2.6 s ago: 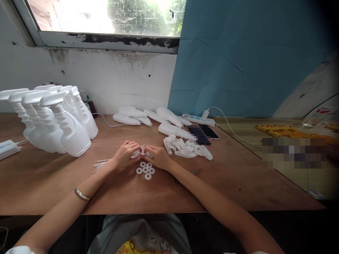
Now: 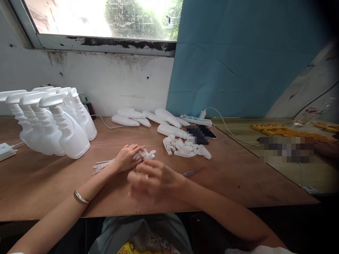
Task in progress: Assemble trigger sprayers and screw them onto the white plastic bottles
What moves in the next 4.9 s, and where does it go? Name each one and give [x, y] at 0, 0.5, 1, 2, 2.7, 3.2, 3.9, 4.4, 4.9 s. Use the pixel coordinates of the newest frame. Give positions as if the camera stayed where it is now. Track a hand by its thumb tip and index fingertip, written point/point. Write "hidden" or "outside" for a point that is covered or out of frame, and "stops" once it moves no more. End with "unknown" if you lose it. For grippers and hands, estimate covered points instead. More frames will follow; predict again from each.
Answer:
white trigger sprayer head: [148, 155] [148, 155] [148, 155] [140, 156] stops
thin white dip tube: hidden hidden hidden [118, 124] [121, 123] [122, 123] [133, 121] [139, 121] [149, 125]
left hand: [142, 158]/[144, 153] [134, 149]/[134, 149] [122, 163]/[119, 162] [130, 137]/[130, 136] [130, 138]/[131, 137] [130, 139]/[131, 138] [139, 145]/[137, 144] [142, 149]/[140, 147] [141, 152]/[140, 151]

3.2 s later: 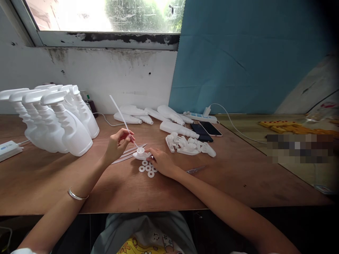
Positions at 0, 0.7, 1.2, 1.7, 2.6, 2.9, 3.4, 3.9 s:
white trigger sprayer head: [142, 155] [142, 154] [142, 155] [143, 155] [134, 134] [128, 135] [124, 136] [124, 136]
thin white dip tube: [123, 120] [134, 118] [141, 118] [150, 122] [163, 111] [142, 101] [147, 112] [147, 115]
white plastic bottle without sprayer: [175, 128] [175, 128] [175, 128] [175, 128] [175, 128] [175, 128] [171, 119] [242, 73]
left hand: [131, 137]/[132, 136] [141, 143]/[139, 142] [144, 147]/[141, 145] [143, 150]/[141, 149] [133, 134]/[131, 138] [126, 137]/[128, 138] [122, 137]/[122, 140] [121, 137]/[122, 140]
right hand: [148, 158]/[144, 153] [149, 159]/[145, 153] [148, 159]/[144, 153] [148, 159]/[144, 153] [168, 139]/[163, 132] [185, 130]/[187, 123] [182, 127]/[186, 118] [199, 87]/[205, 81]

